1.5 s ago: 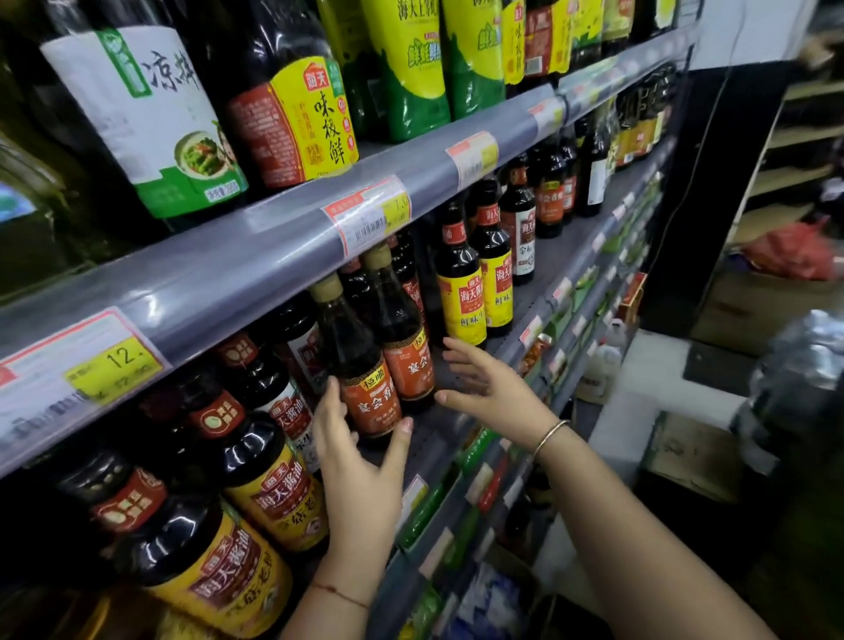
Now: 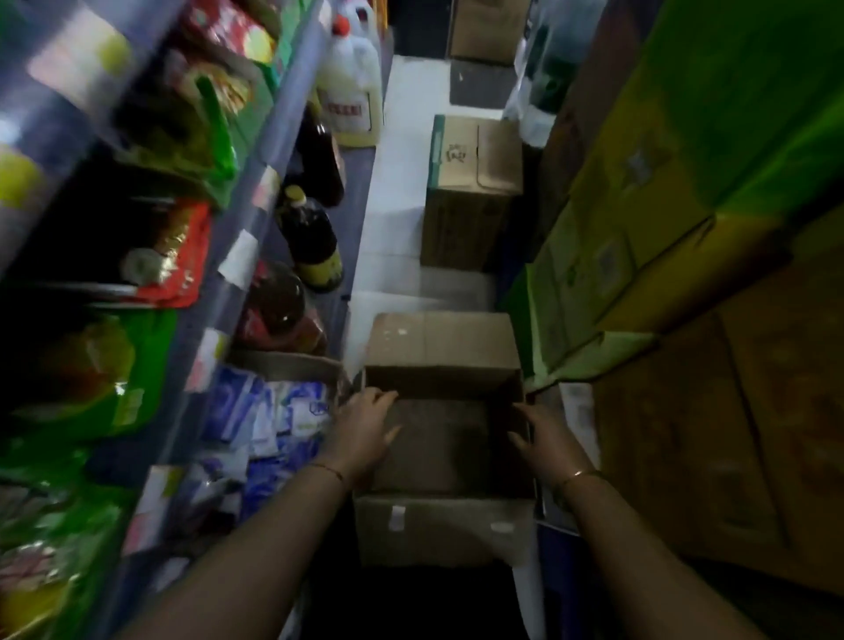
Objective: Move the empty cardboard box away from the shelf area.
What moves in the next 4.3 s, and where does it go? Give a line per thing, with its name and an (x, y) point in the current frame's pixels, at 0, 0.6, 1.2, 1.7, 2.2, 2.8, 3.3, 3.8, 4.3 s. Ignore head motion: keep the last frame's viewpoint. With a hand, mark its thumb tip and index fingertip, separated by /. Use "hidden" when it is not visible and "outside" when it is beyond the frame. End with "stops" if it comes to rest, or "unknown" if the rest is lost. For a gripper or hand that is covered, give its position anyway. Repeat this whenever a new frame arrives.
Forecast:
open empty brown cardboard box: (443, 438) (443, 434) (444, 428) (451, 351) (449, 75) outside outside outside outside
left hand: (402, 422)/(395, 387) (385, 452)/(361, 408) (364, 438)/(356, 404) (334, 360)/(327, 316) (242, 84)/(233, 9) outside outside outside (375, 2)/outside
right hand: (511, 434)/(512, 406) (513, 450)/(524, 409) (523, 450)/(530, 416) (566, 379)/(574, 330) (639, 150)/(659, 63) outside outside outside (543, 21)/outside

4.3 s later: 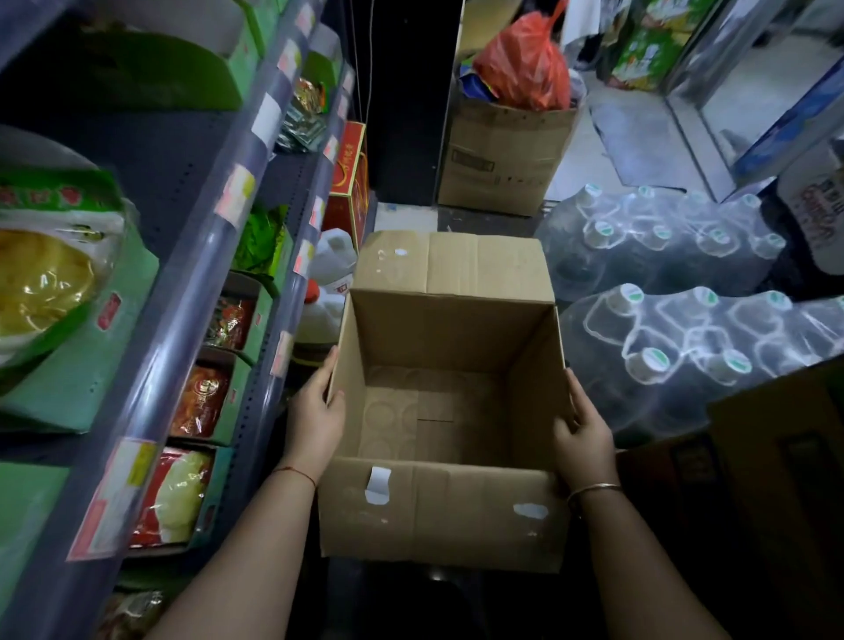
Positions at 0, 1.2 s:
left hand: (341, 390)/(333, 344) (358, 382)/(334, 339)
right hand: (560, 423)/(569, 373) (575, 405)/(585, 383)

